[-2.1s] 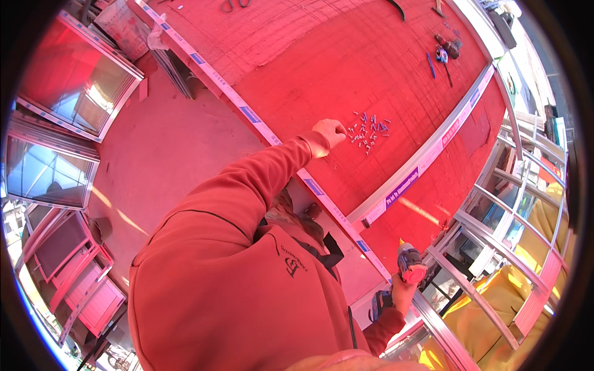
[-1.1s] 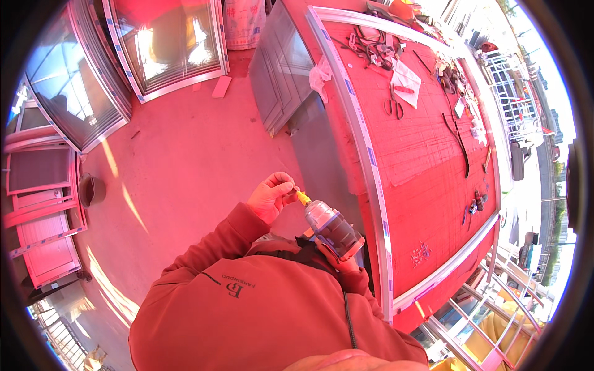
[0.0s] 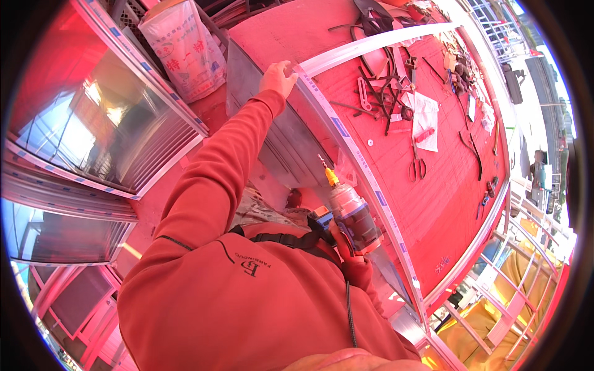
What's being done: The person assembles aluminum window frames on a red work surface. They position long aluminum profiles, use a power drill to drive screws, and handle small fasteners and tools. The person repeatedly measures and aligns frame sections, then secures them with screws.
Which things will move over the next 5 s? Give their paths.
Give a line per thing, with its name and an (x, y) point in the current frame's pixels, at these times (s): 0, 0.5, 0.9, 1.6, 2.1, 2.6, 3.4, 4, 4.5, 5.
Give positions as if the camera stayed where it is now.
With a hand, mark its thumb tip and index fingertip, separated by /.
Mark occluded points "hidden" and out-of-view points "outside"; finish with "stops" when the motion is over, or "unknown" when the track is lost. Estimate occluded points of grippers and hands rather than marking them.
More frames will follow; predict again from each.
cordless impact driver with yellow bit holder: (353, 220) (303, 214) (297, 206) (332, 150) (332, 109) (336, 95) (336, 98) (327, 96) (321, 78) (292, 271)
small metal screw: (321, 159) (309, 146) (311, 141) (324, 106) (312, 85) (309, 80) (310, 85) hidden hidden hidden
left hand: (297, 77)/(291, 66) (309, 87)/(305, 84) (322, 113)/(327, 104) (303, 92)/(321, 81) (306, 95)/(319, 83) (307, 94)/(318, 85) (309, 94)/(317, 87) (307, 96)/(318, 89) (302, 86)/(320, 81) (325, 116)/(348, 99)
right hand: (334, 234)/(339, 226) (276, 208)/(281, 208) (271, 199)/(278, 198) (304, 152)/(312, 151) (314, 117)/(319, 116) (319, 104)/(325, 100) (329, 109)/(329, 101) (321, 106)/(329, 98) (310, 92)/(317, 98) (275, 275)/(282, 278)

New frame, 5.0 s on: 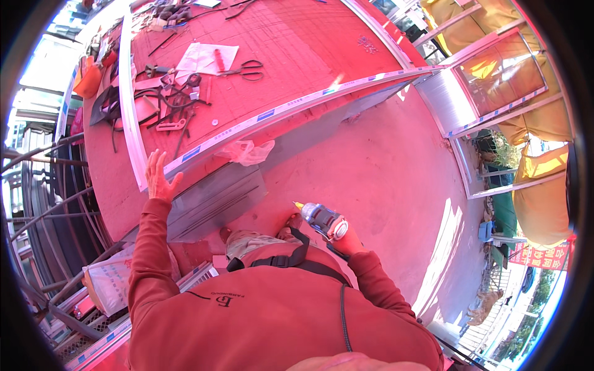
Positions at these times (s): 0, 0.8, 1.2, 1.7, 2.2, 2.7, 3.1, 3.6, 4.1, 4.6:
cordless impact driver with yellow bit holder: (324, 221) (402, 211) (423, 170) (430, 160) (436, 122) (436, 117) (434, 114) (415, 110) (410, 98) (409, 99)
small metal screw: hidden hidden hidden hidden hidden (426, 76) (427, 89) (412, 81) (412, 76) (410, 75)
left hand: (181, 173)/(165, 152) (355, 77)/(349, 74) (359, 69)/(354, 68) (362, 46)/(358, 45) (377, 46)/(374, 46) (428, 76)/(429, 80) (426, 85)/(425, 89) (416, 66)/(412, 63) (413, 68)/(406, 64) (411, 67)/(405, 62)
right hand: (325, 238)/(329, 232) (391, 217)/(399, 214) (417, 175)/(419, 174) (424, 165)/(425, 164) (434, 125)/(433, 125) (436, 123)/(436, 119) (431, 112)/(432, 108) (417, 108)/(412, 105) (411, 98)/(409, 96) (411, 98)/(408, 97)

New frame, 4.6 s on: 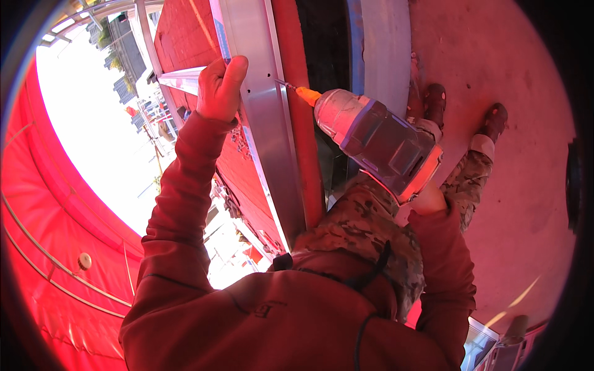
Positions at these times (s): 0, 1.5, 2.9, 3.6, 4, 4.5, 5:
cordless impact driver with yellow bit holder: (381, 145) (379, 142) (383, 144) (383, 152) (378, 143) (384, 141) (454, 162)
small metal screw: (280, 83) (274, 79) (253, 68) (263, 74) (258, 70) (262, 75) hidden
left hand: (240, 59)/(234, 82) (239, 65)/(240, 82) (259, 79)/(256, 77) (263, 86)/(258, 75) (263, 83)/(258, 72) (265, 81)/(255, 76) (229, 94)/(217, 80)
right hand: (364, 177)/(370, 141) (386, 156)/(374, 133) (373, 131)/(363, 112) (367, 147)/(363, 117) (362, 144)/(357, 108) (364, 138)/(361, 106) (422, 170)/(443, 140)

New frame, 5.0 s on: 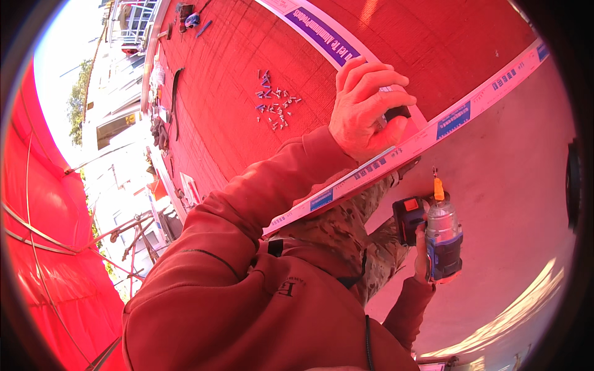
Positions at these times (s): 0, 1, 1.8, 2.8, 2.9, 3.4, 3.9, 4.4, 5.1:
cordless impact driver with yellow bit holder: (440, 239) (406, 261) (393, 272) (414, 225) (419, 226) (418, 217) (417, 225) (428, 229) (437, 227)
small metal screw: hidden hidden (394, 212) (421, 154) (428, 161) (423, 147) (404, 140) (416, 146) (399, 155)
left hand: (394, 113)/(402, 95) (271, 97)/(271, 91) (386, 200)/(396, 203) (423, 99)/(397, 82) (422, 97)/(400, 88) (430, 115)/(400, 97) (430, 127)/(407, 109) (431, 136)/(416, 112) (429, 144)/(404, 115)
right hand: (420, 231)/(440, 224) (380, 254)/(400, 244) (370, 262)/(394, 259) (409, 239)/(414, 217) (410, 236)/(423, 210) (412, 233)/(423, 191) (416, 223)/(419, 202) (426, 231)/(432, 202) (428, 215)/(438, 189)

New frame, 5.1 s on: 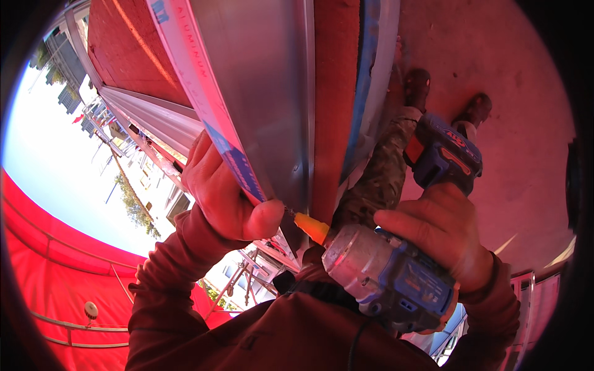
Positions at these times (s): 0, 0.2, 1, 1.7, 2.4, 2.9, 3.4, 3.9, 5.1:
cordless impact driver with yellow bit holder: (399, 271) (401, 265) (437, 206) (273, 313) (231, 268) (228, 265) (244, 264) (261, 261) (224, 214)
left hand: (284, 200)/(263, 152) (287, 195)/(266, 150) (303, 153)/(279, 128) (326, 234)/(320, 209) (326, 222)/(325, 211) (326, 224)/(325, 213) (328, 222)/(326, 210) (331, 221)/(328, 207) (250, 227)/(246, 217)
right hand: (395, 242)/(382, 214) (394, 237)/(383, 207) (419, 221)/(427, 194) (317, 325)/(300, 320) (248, 279)/(241, 264) (236, 274)/(229, 252) (259, 284)/(238, 244) (280, 284)/(264, 245) (237, 244)/(232, 222)

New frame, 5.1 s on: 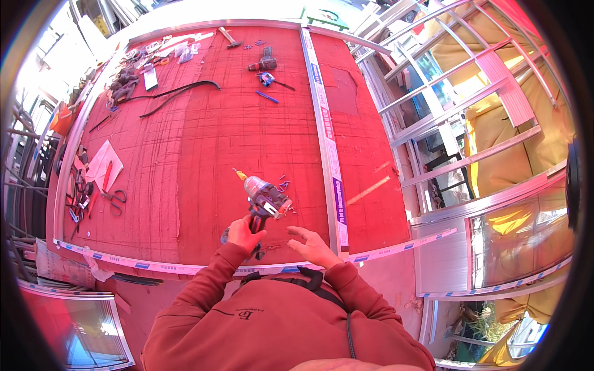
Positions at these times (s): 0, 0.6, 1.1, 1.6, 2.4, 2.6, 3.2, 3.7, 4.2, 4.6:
cordless impact driver with yellow bit holder: (261, 206) (216, 208) (211, 216) stops
blue tape measure: (266, 79) (266, 79) (266, 79) (266, 79) (266, 79) (266, 79) (270, 78) (304, 136) (352, 217) (376, 239)
left hand: (263, 232)/(256, 222) (218, 219)/(210, 209) (330, 258)/(326, 255) (331, 259)/(322, 256) (331, 215)/(320, 218) (306, 155)/(297, 149) (271, 85)/(260, 72) (302, 134)/(305, 137) (346, 213)/(348, 223) (376, 233)/(374, 231)
right hand: (293, 242)/(290, 230) (331, 274)/(330, 272) (340, 287)/(339, 286) (357, 298)/(355, 297) (359, 247)/(364, 237) (335, 227)/(351, 210) (332, 231)/(343, 217) (329, 224)/(343, 211) (357, 223)/(351, 218) (381, 237)/(374, 239)

